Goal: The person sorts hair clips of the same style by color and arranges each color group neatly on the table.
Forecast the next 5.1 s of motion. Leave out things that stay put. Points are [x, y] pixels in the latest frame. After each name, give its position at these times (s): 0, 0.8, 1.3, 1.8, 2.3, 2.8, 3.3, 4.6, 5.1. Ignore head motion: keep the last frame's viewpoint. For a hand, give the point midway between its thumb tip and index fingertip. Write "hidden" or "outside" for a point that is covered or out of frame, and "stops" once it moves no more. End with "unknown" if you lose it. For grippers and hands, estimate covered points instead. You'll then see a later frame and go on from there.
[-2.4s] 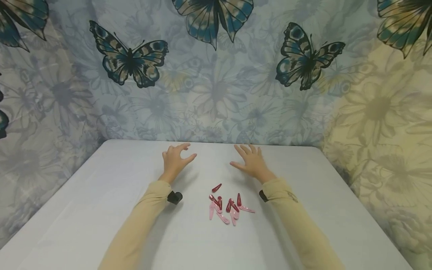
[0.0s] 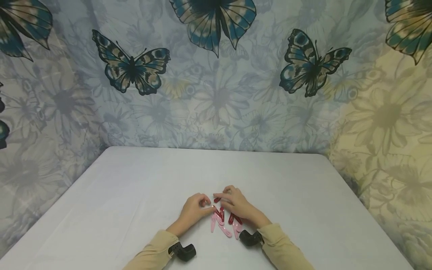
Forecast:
red snap hair clip: [217, 212] [217, 212] [218, 213] [215, 210] [212, 208] [210, 207] [209, 206] [207, 204] [198, 199]
red snap hair clip: [218, 200] [223, 200] [223, 202] [229, 200] hidden hidden hidden hidden hidden
left hand: [218, 207] [219, 207] [219, 208] [220, 205] [217, 202] [217, 203] [216, 203] [214, 203] [204, 197]
right hand: [223, 200] [226, 203] [228, 203] [230, 205] stops

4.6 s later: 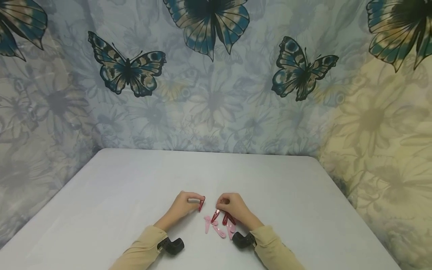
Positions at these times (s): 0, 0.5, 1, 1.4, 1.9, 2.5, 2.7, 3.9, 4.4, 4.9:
red snap hair clip: [202, 204] [192, 199] [165, 187] [155, 180] [151, 176] stops
left hand: [208, 203] [199, 198] [171, 184] [161, 178] [156, 175] stops

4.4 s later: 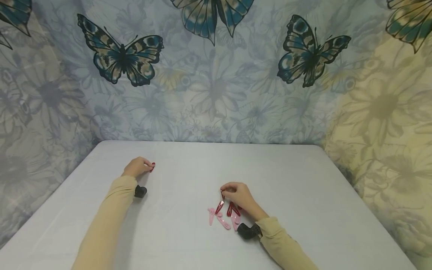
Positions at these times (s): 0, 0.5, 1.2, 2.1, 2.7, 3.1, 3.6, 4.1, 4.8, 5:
red snap hair clip: [223, 194] [222, 193] [221, 188] [204, 176] [187, 169] [180, 163] [173, 167] [171, 171] [163, 170] [162, 169]
right hand: [227, 193] [228, 192] [226, 187] [210, 174] [193, 167] [185, 162] [178, 166] [178, 170] [168, 168] [167, 168]

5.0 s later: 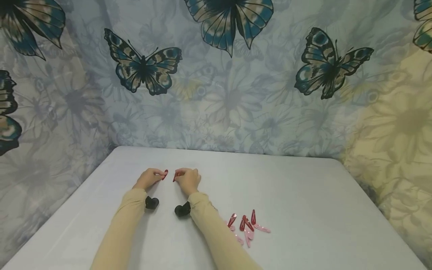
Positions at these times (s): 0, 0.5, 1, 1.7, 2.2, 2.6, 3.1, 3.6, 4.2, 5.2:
right hand: [180, 175] [180, 174] [178, 175] [177, 176] [178, 175] [185, 163] [202, 163] [216, 176] [237, 192] [243, 215]

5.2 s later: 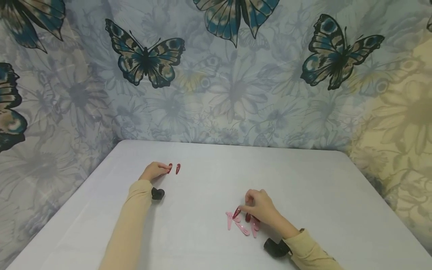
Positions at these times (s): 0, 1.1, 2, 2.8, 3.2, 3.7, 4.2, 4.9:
red snap hair clip: [237, 212] [238, 210] [241, 203] [240, 204] [239, 202] [239, 201] [235, 191] [229, 186]
right hand: [248, 207] [246, 209] [246, 202] [245, 201] [244, 202] [244, 199] [241, 191] [235, 185]

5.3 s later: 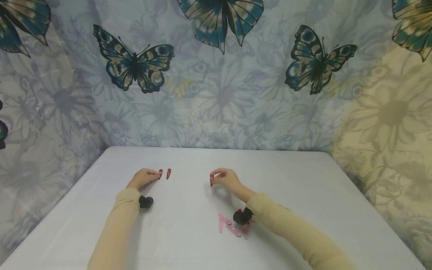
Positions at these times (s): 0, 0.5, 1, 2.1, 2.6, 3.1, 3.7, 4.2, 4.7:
red snap hair clip: [211, 180] [199, 176] [189, 173] [182, 175] [180, 176] [180, 175] [178, 173] [174, 173] [174, 173]
right hand: [217, 179] [204, 175] [193, 171] [188, 175] [186, 175] [185, 174] [183, 172] [181, 171] [179, 173]

